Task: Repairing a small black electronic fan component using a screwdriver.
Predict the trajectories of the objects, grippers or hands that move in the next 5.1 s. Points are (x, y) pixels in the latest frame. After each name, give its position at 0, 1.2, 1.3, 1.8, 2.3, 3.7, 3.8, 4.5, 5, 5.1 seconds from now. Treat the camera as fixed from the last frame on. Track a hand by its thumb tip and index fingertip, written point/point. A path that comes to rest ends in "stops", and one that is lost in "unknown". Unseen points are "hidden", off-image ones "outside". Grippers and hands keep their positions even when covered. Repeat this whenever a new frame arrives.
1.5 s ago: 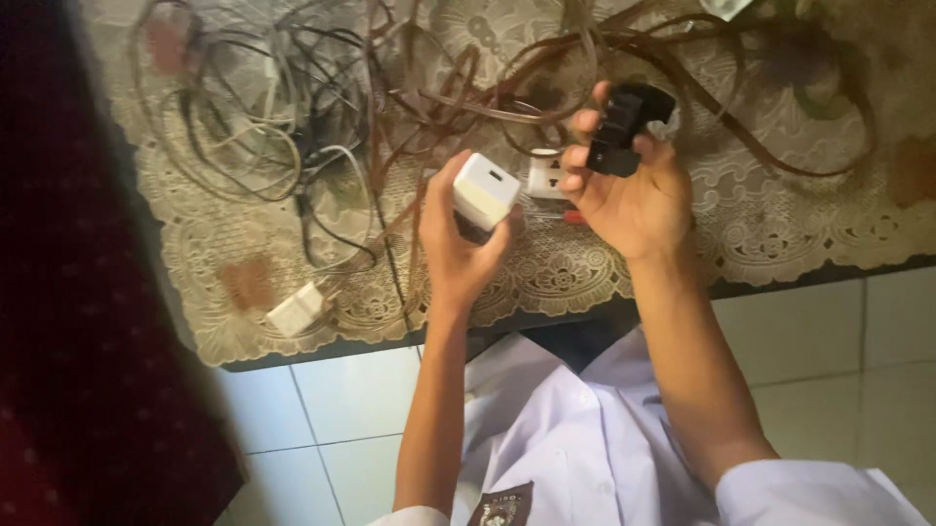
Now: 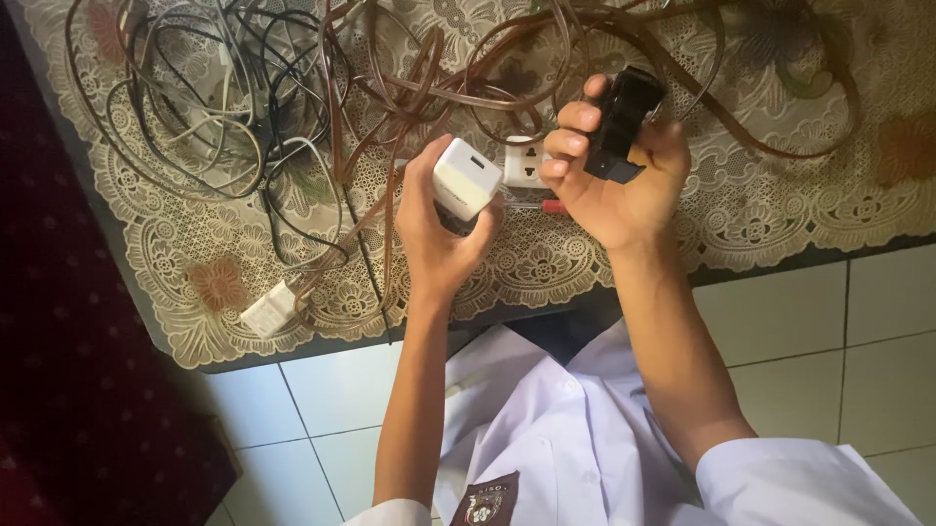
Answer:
black plastic fan component: (623, 123) (478, 209) (460, 206) (469, 219) (624, 178) (662, 168) (668, 164) (667, 171) (660, 170) (659, 168)
screwdriver with brown and red handle: (556, 206) (556, 206) (556, 206) (568, 184) (727, 236) (810, 232) (719, 218) (739, 229) (714, 219) (763, 226)
large white USB charger: (467, 180) (435, 142) stops
left hand: (489, 201)/(444, 141) (482, 254)/(477, 175) (469, 237)/(457, 178) (499, 225)/(440, 180) (623, 222)/(606, 143) (661, 190)/(624, 166) (667, 185)/(630, 160) (671, 192)/(629, 167) (669, 190)/(631, 162) (655, 194)/(618, 167)
right hand: (669, 126)/(605, 107) (513, 239)/(519, 203) (525, 236)/(545, 201) (608, 210)/(617, 178) (711, 281)/(739, 260) (755, 279)/(752, 281) (724, 267)/(726, 269) (707, 271)/(708, 282) (689, 263)/(702, 285) (704, 270)/(705, 286)

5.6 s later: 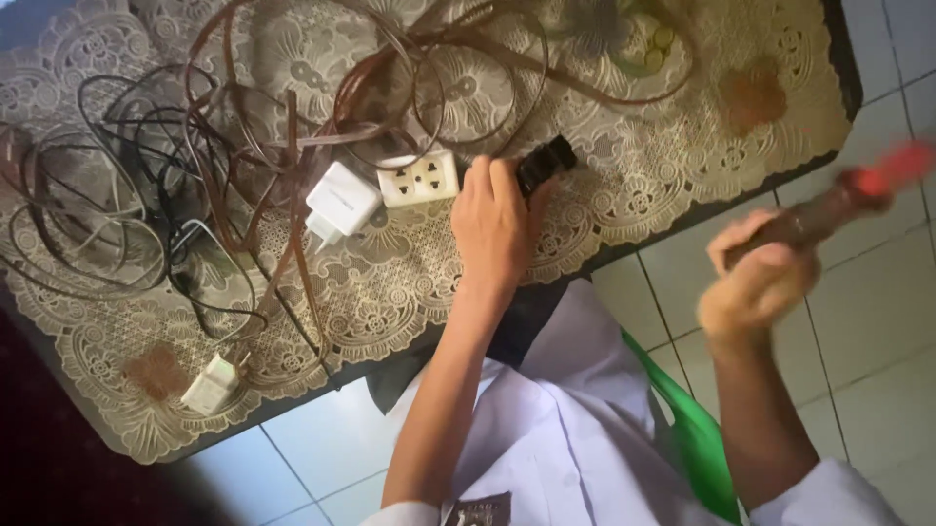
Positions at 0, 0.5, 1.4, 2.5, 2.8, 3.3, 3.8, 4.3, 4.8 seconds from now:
black plastic fan component: (543, 164) (540, 168) (535, 184) (525, 163) (536, 146) (508, 142) (513, 145) (518, 150) (507, 147)
screwdriver with brown and red handle: (841, 200) (592, 193) (648, 167) (620, 117) (589, 171) (603, 171) (620, 170) (606, 158) (690, 129)
left hand: (548, 183)/(511, 169) (549, 184)/(512, 166) (538, 206)/(510, 172) (523, 190)/(507, 144) (540, 166)/(514, 128) (513, 161)/(485, 129) (515, 158)/(487, 122) (519, 165)/(496, 130) (512, 162)/(484, 130)
right hand: (707, 234)/(694, 244) (615, 235)/(632, 248) (631, 223)/(628, 238) (625, 181)/(621, 188) (606, 220)/(625, 214) (729, 207)/(721, 227) (608, 215)/(618, 216) (610, 215)/(636, 230) (622, 214)/(635, 233)

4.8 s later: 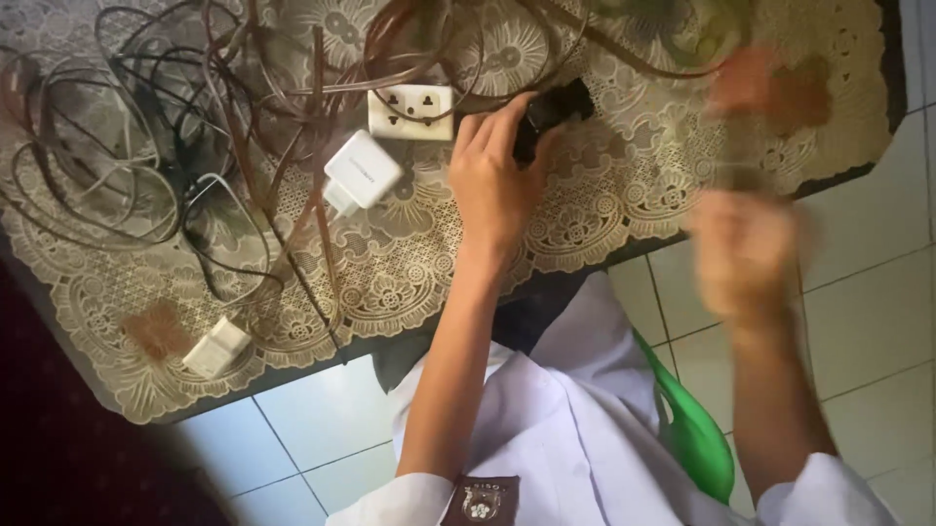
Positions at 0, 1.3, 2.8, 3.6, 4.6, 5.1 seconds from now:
black plastic fan component: (550, 114) (560, 149) (572, 134) (553, 138) (545, 141) (528, 248)
screwdriver with brown and red handle: (743, 117) (615, 190) (636, 185) (921, 220) (650, 159) (626, 128)
left hand: (552, 132)/(529, 93) (565, 192)/(550, 109) (579, 164)/(552, 94) (565, 157)/(544, 118) (564, 142)/(516, 150) (522, 266)/(501, 218)
right hand: (657, 200)/(665, 222) (627, 235)/(647, 240) (643, 236)/(654, 258) (723, 224)/(719, 239) (648, 198)/(672, 217) (611, 171)/(633, 145)

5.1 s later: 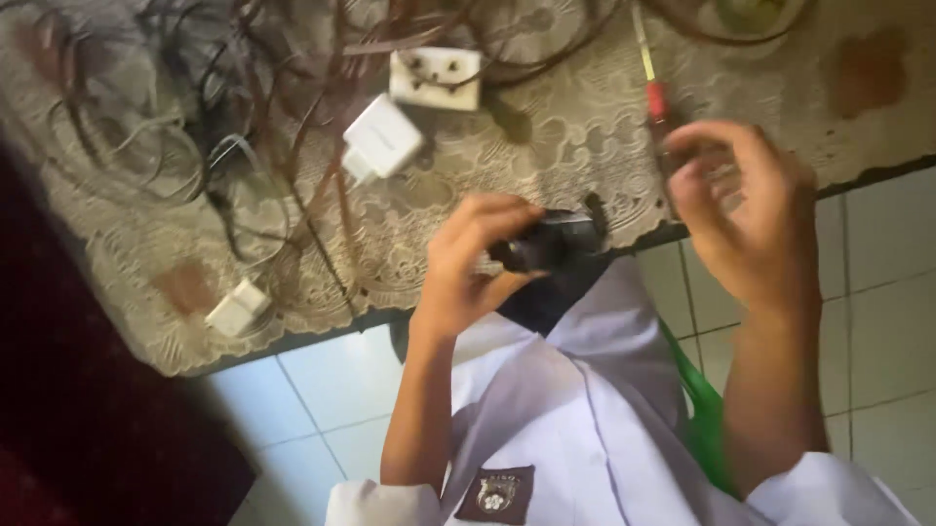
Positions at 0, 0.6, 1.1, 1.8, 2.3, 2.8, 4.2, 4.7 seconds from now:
black plastic fan component: (548, 241) (510, 275) (471, 307) (487, 286) (491, 287) (506, 253) (566, 346) (603, 408)
screwdriver with brown and red handle: (660, 120) (635, 122) stops
left hand: (540, 259)/(523, 208) (512, 308)/(503, 243) (395, 264)/(463, 266) (446, 215)/(464, 261) (428, 233)/(466, 238) (508, 303)/(474, 227) (523, 357)/(562, 386) (560, 405)/(580, 446)
right hand: (645, 167)/(668, 140) (574, 323)/(566, 266) (491, 348)/(525, 313) (509, 322)/(552, 286) (556, 285)/(563, 277) (591, 259)/(590, 202) (633, 318)/(650, 248) (633, 401)/(618, 328)

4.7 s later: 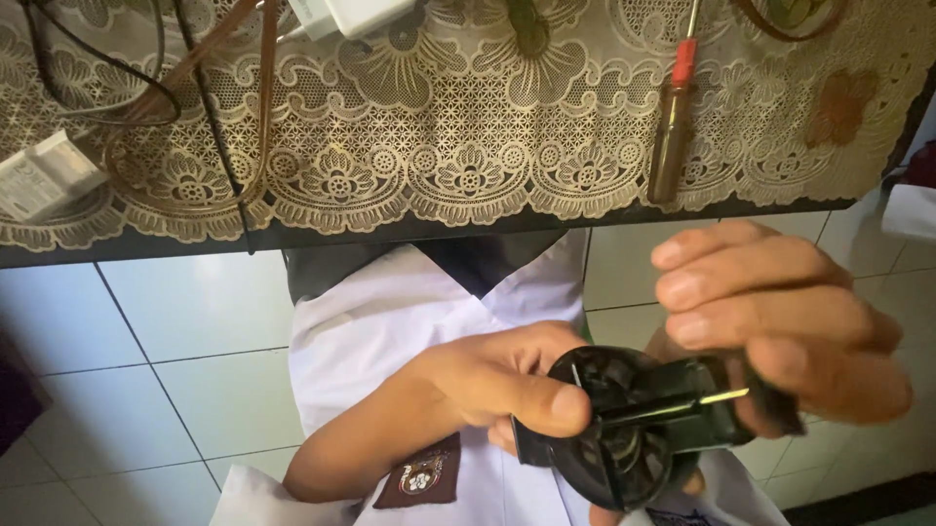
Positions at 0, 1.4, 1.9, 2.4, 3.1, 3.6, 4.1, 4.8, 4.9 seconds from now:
black plastic fan component: (636, 424) (636, 447) (626, 427) (612, 425) (594, 441) (529, 438) (519, 262) (476, 221) (401, 181)
left hand: (564, 406)/(559, 447) (583, 435)/(633, 486) (603, 495)/(599, 453) (583, 476)/(604, 402) (543, 432)/(587, 468) (491, 396)/(532, 444) (513, 314)/(501, 225) (471, 261)/(461, 190) (439, 232)/(406, 166)
right hand: (695, 428)/(737, 348) (743, 365)/(751, 278) (731, 382)/(801, 339) (752, 416)/(775, 346) (673, 394)/(703, 362) (679, 361)/(668, 328) (612, 316)/(601, 231) (504, 262)/(543, 214) (492, 285)/(526, 257)

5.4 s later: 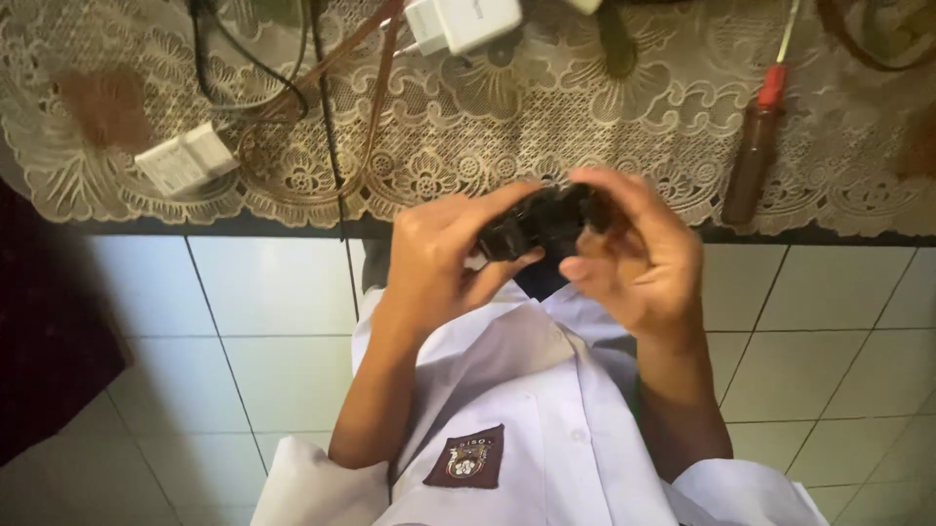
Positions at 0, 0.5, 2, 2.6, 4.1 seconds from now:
black plastic fan component: (541, 222) (567, 216) (579, 252) (583, 281) (576, 359)
left hand: (537, 251)/(531, 181) (558, 237)/(552, 173) (572, 273)/(583, 204) (562, 283)/(582, 227) (528, 392)/(550, 355)
right hand: (555, 268)/(582, 175) (572, 256)/(621, 189) (593, 289)/(654, 284) (607, 335)/(652, 315) (584, 330)/(581, 315)

